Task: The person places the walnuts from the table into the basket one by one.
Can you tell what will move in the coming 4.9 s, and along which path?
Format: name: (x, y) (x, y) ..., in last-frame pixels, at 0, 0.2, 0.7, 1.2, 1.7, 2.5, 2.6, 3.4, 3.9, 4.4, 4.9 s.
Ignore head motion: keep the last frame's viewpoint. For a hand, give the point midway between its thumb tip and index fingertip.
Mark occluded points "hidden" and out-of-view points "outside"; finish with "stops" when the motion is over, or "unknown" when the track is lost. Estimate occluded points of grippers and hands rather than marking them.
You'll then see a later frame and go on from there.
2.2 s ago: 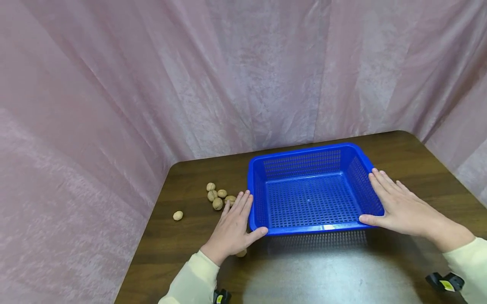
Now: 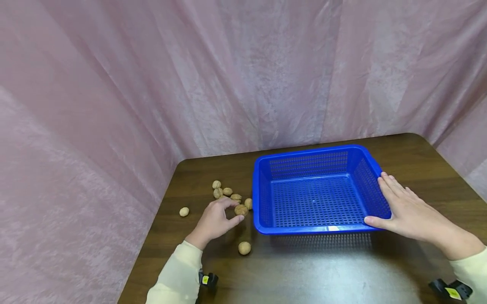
dark brown walnut: (241, 210) (250, 197) (291, 167) (303, 170) (303, 175) (307, 177) stops
light brown walnut: (244, 247) (244, 247) (244, 247) (244, 247) (244, 247) (244, 247) (244, 247) (244, 247) (244, 247) (246, 243) (243, 230)
left hand: (240, 211) (249, 199) (288, 169) (300, 172) (300, 175) (292, 165) (280, 166) (236, 224) (245, 244) (245, 243) (243, 231)

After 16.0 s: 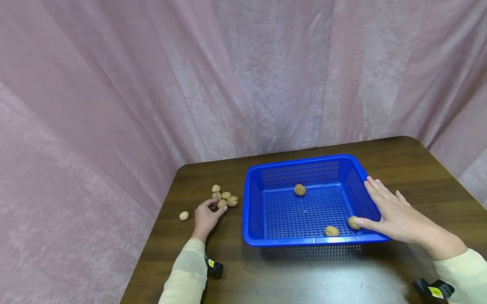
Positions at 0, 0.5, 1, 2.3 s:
light brown walnut: (222, 204) (221, 206) (228, 190) (297, 172)
left hand: (221, 203) (221, 204) (229, 189) (297, 172)

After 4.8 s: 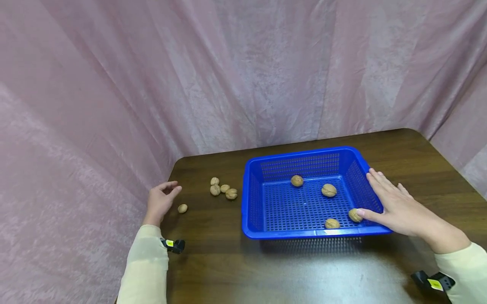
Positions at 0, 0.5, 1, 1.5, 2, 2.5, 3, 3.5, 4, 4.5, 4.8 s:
small pale walnut: (183, 209) (183, 209) (182, 208) (187, 203) (221, 180) (273, 156) (302, 161) (303, 174) (303, 179) (304, 180) (307, 190)
left hand: (179, 184) (177, 203) (183, 206) (189, 200) (223, 180) (275, 158) (303, 162) (303, 175) (303, 181) stops

